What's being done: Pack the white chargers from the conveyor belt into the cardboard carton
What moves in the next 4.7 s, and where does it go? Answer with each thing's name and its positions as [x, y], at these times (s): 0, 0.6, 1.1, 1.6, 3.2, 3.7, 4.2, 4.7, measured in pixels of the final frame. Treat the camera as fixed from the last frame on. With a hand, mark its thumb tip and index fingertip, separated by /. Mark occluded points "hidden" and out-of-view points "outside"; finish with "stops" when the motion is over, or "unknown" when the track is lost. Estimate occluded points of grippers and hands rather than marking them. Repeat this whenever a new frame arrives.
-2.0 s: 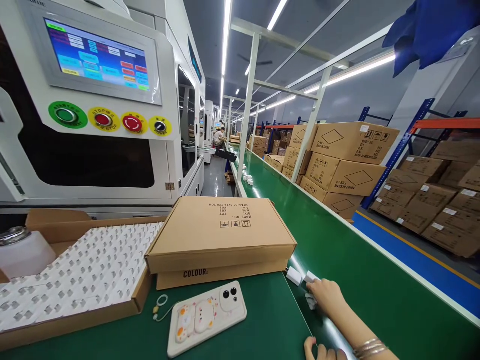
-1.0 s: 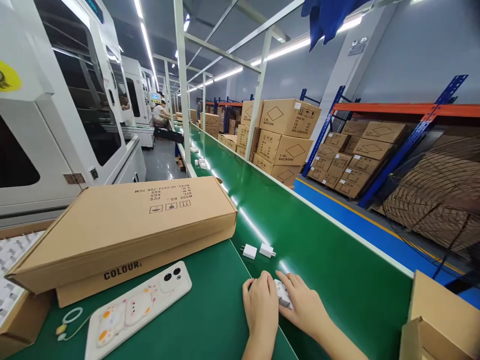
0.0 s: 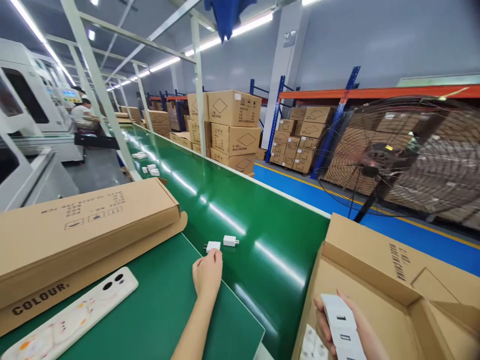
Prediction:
bunch of white chargers: [341, 328] outside hidden hidden hidden hidden hidden hidden
white charger: [213, 246] [213, 246] [213, 246] [213, 246] hidden hidden outside outside
white charger: [230, 241] [230, 241] [230, 241] [248, 259] hidden hidden outside outside
left hand: [218, 253]/[225, 258] [220, 255]/[226, 260] [214, 254]/[221, 257] [211, 253]/[218, 255] [213, 253]/[221, 256] [216, 255]/[222, 259] [225, 263]/[229, 267] [221, 264]/[228, 266]
right hand: [331, 289]/[316, 309] [348, 343]/outside [333, 317]/[322, 304] [250, 257]/[246, 256] unknown

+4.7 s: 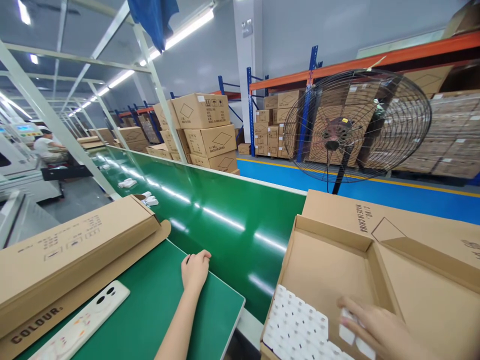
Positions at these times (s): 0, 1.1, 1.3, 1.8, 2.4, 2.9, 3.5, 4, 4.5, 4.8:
right hand: [343, 315]/[346, 320] [340, 316]/[343, 340] [340, 319]/[341, 343] [336, 325]/[336, 341] outside/[282, 337] outside/[279, 322] [300, 340]/[281, 306] [302, 342]/[282, 306] [301, 338]/[283, 302] [304, 311]/[286, 287]

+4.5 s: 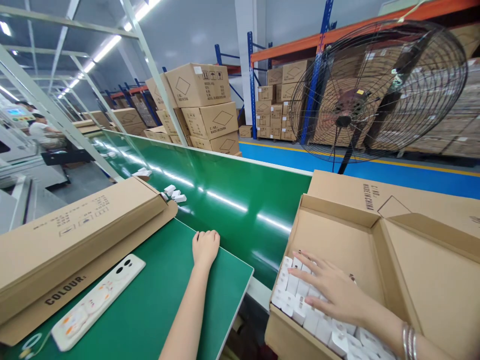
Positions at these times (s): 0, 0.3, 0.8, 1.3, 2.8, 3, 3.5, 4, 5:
white charger: hidden hidden [299, 258] [299, 258] [303, 263] [300, 262] [296, 271] [296, 271] hidden
left hand: [215, 235]/[217, 240] [215, 234]/[218, 236] [216, 234]/[218, 233] [214, 234]/[218, 234] [215, 231]/[220, 236] [215, 231]/[220, 236] [215, 231]/[220, 236] [215, 231]/[220, 237] [198, 230]/[203, 225]
right hand: [308, 301]/[290, 271] [312, 278]/[294, 258] [331, 252]/[312, 244] [338, 274]/[334, 268] [297, 251]/[298, 250] [299, 259]/[298, 255] [306, 251]/[293, 244] unknown

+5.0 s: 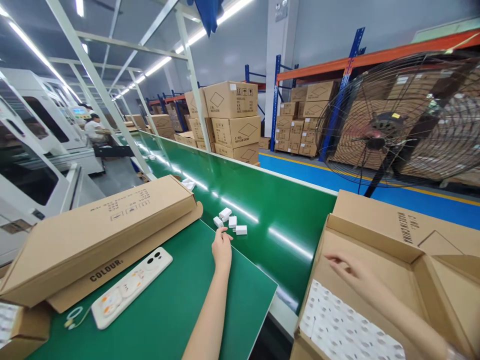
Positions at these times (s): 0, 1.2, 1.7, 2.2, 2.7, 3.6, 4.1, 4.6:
bunch of white chargers: [232, 221] [221, 217] [211, 212] [212, 220] [328, 280] [457, 311] [479, 352] hidden
bunch of white chargers: hidden [191, 221] [191, 221] [191, 221] [191, 221] [191, 221] [191, 221] [296, 249]
left hand: [224, 234]/[228, 230] [216, 233]/[223, 232] [217, 234]/[224, 232] [216, 234]/[223, 232] [219, 234]/[225, 231] [297, 244]/[302, 244] [452, 328]/[424, 348] [282, 262]/[289, 259]
right hand: [332, 261]/[324, 260] [238, 228]/[242, 225] [232, 224]/[229, 228] [244, 231]/[241, 228] [358, 289]/[346, 290] [426, 327]/[419, 316] outside/[421, 357] [371, 286]/[364, 287]

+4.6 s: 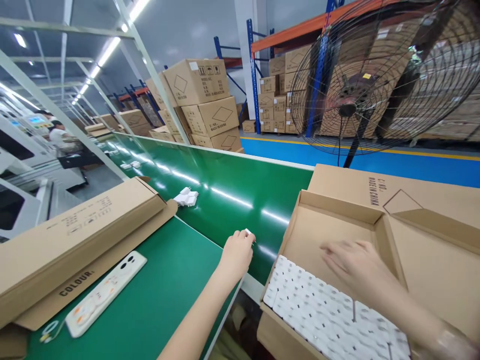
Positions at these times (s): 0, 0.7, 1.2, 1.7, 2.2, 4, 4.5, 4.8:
bunch of white chargers: [248, 234] [238, 244] [236, 252] [228, 238] hidden hidden [259, 279] [274, 256]
left hand: [247, 246]/[256, 242] [238, 236]/[235, 235] [220, 235]/[227, 236] [199, 214]/[198, 213] [212, 209]/[194, 202] unknown
right hand: [323, 255]/[320, 256] [250, 243]/[255, 236] [247, 256]/[243, 248] [298, 240]/[293, 238] unknown

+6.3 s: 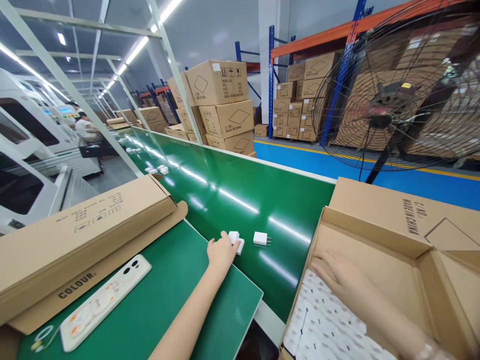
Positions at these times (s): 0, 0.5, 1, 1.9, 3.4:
white charger: [260, 238] [266, 243] [251, 261] [263, 257] [354, 349]
white charger: [234, 238] [243, 235] [231, 235] [253, 267] outside
left hand: [238, 240]/[227, 238] [249, 233]/[238, 239] [237, 231]/[235, 235] [249, 244]/[250, 255] [246, 246]/[251, 249]
right hand: [316, 266]/[310, 262] [269, 247]/[273, 240] [260, 250]/[251, 250] [265, 275]/[259, 243] [347, 284]/[330, 302]

